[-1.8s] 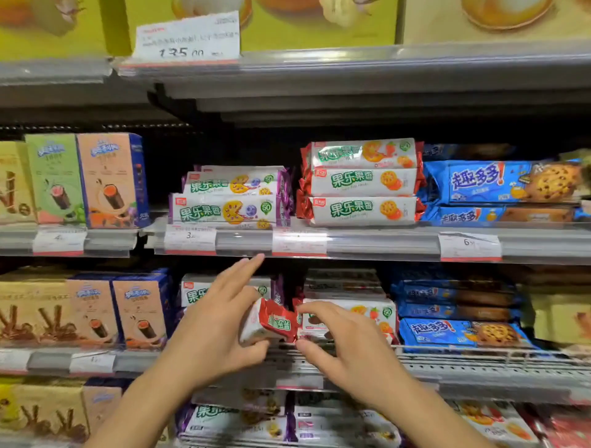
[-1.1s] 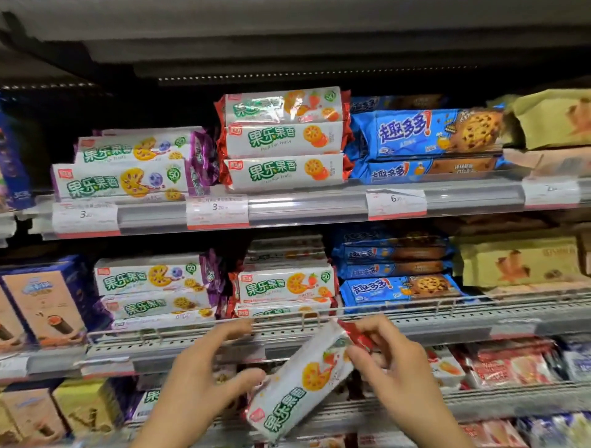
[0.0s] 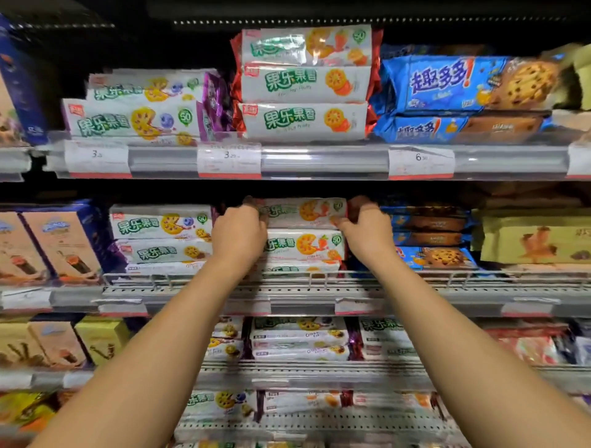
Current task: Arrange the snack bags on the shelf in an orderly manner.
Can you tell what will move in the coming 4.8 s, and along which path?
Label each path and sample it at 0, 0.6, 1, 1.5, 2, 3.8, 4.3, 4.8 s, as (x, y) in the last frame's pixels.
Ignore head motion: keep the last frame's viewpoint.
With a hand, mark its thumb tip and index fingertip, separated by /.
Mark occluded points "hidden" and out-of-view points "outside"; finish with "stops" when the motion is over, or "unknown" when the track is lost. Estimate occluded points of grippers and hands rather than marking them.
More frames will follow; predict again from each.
left hand: (258, 219)/(247, 224) (272, 251)/(264, 222) (344, 345)/(351, 347) (343, 397)/(340, 358) (342, 395)/(338, 375) (345, 444)/(342, 428) stops
right hand: (339, 219)/(352, 213) (379, 265)/(380, 244) (411, 287)/(401, 270) (416, 290)/(404, 268) (415, 318)/(410, 275) (419, 433)/(418, 414) outside/(443, 446) outside/(450, 444)

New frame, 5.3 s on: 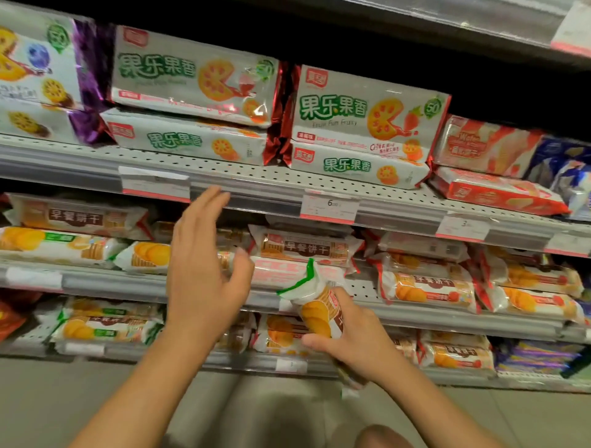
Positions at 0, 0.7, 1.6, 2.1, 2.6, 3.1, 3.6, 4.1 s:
green-trimmed breakfast biscuit pack: (323, 319) (100, 355) (33, 374) (12, 376) (9, 365) outside (32, 379) (72, 319)
red-trimmed breakfast biscuit pack: (78, 217) (78, 217) (70, 214) (50, 224) (82, 324) outside (1, 345) (34, 393)
left hand: (239, 245)/(227, 197) (113, 335)/(120, 331) (73, 354)/(83, 360) (21, 353)/(40, 344) (6, 350)/(63, 332) (16, 366)/(44, 346) outside/(60, 350) (48, 376)/outside
right hand: (300, 341)/(315, 299) (139, 297)/(142, 287) (96, 233)/(114, 213) (83, 247)/(99, 223) (82, 363)/(116, 342) (59, 383)/(60, 366) (25, 446)/(44, 376) (80, 341)/(104, 311)

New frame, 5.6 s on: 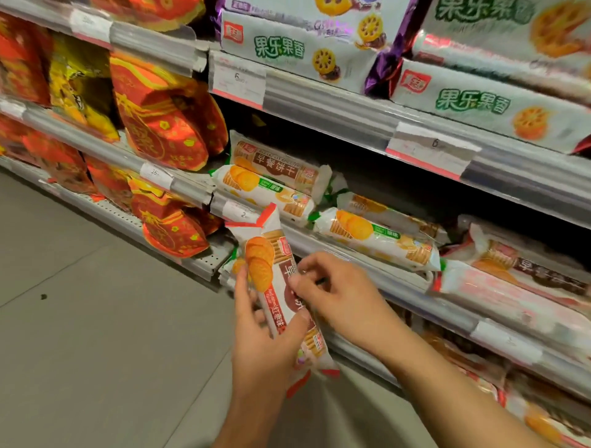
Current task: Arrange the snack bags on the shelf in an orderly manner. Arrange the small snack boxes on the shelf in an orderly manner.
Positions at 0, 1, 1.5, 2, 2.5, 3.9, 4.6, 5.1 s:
red-trimmed breakfast biscuit pack: (282, 296) outside outside outside outside hidden hidden hidden
left hand: (307, 312)/(254, 262) (477, 367)/(490, 301) (475, 359)/(490, 298) (477, 360)/(495, 297) (479, 361)/(493, 300) outside/(550, 189) unknown
right hand: (288, 276)/(293, 271) outside outside outside outside outside unknown

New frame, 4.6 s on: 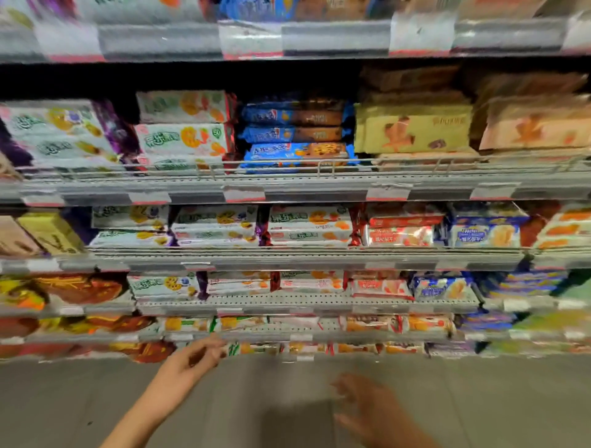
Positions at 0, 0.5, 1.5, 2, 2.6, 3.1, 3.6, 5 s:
pale yellow wafer roll box: (51, 233) (51, 233) (51, 233) (51, 233) (51, 233) (51, 233) (13, 248) outside
left hand: (220, 353)/(228, 350) (107, 391)/(108, 372) (22, 307)/(18, 272) outside outside outside outside outside
right hand: (331, 418)/(321, 391) (264, 434)/(262, 399) (41, 292)/(45, 279) outside (1, 256)/(33, 219) (24, 252)/(35, 234) outside/(4, 223) outside

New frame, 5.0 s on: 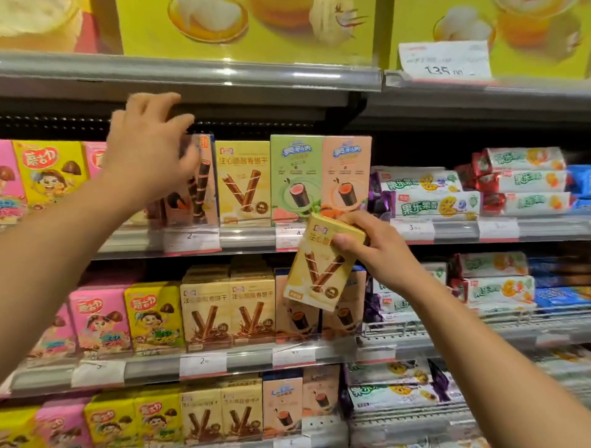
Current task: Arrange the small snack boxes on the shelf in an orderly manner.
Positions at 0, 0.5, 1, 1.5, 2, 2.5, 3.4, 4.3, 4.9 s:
pale yellow wafer roll box: (323, 262) (328, 266) (315, 252) (177, 195) (173, 160) (195, 184) (192, 190) stops
peach and blue Oreo wafer roll box: (191, 182) (187, 181) (147, 278) (164, 315) (154, 318) (153, 315) (161, 309) (162, 314) (288, 397)
left hand: (193, 145)/(185, 119) (205, 158)/(197, 125) (143, 238)/(148, 212) (158, 286)/(161, 271) (154, 297)/(158, 280) (153, 296)/(160, 279) (155, 290)/(165, 272) (157, 291)/(160, 277) (275, 362)/(278, 339)
right hand: (336, 235)/(336, 231) (337, 238)/(338, 233) (312, 220)/(316, 216) (171, 159)/(187, 146) (157, 129)/(171, 102) (184, 149)/(192, 137) (128, 142)/(143, 129) (166, 273)/(166, 247) (287, 373)/(286, 331)

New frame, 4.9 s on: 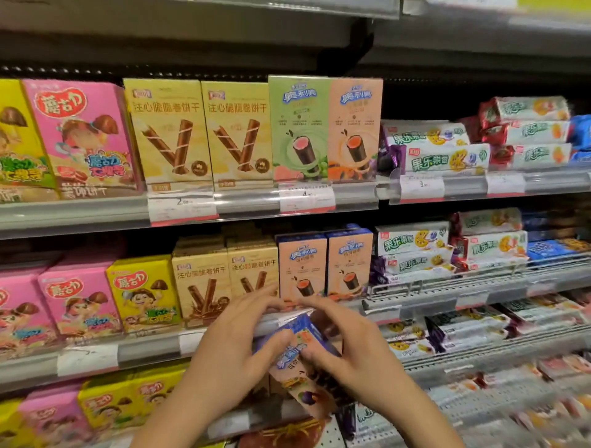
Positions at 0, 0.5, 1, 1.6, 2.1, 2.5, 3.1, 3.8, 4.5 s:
peach and blue Oreo wafer roll box: (307, 368) (360, 383) (333, 364) (327, 363) (324, 362) (342, 343) stops
left hand: (291, 334)/(290, 309) (256, 369)/(240, 326) (251, 399)/(239, 336) (257, 396)/(240, 335) (257, 395)/(240, 334) (256, 394)/(241, 336) (173, 426)/(160, 371) outside outside/(7, 425)
right hand: (303, 343)/(298, 300) (370, 381)/(369, 352) (345, 366)/(340, 346) (337, 358)/(336, 342) (344, 359)/(341, 338) (300, 372)/(291, 346) (264, 379)/(271, 332) (268, 386)/(271, 333) (203, 393)/(217, 352)

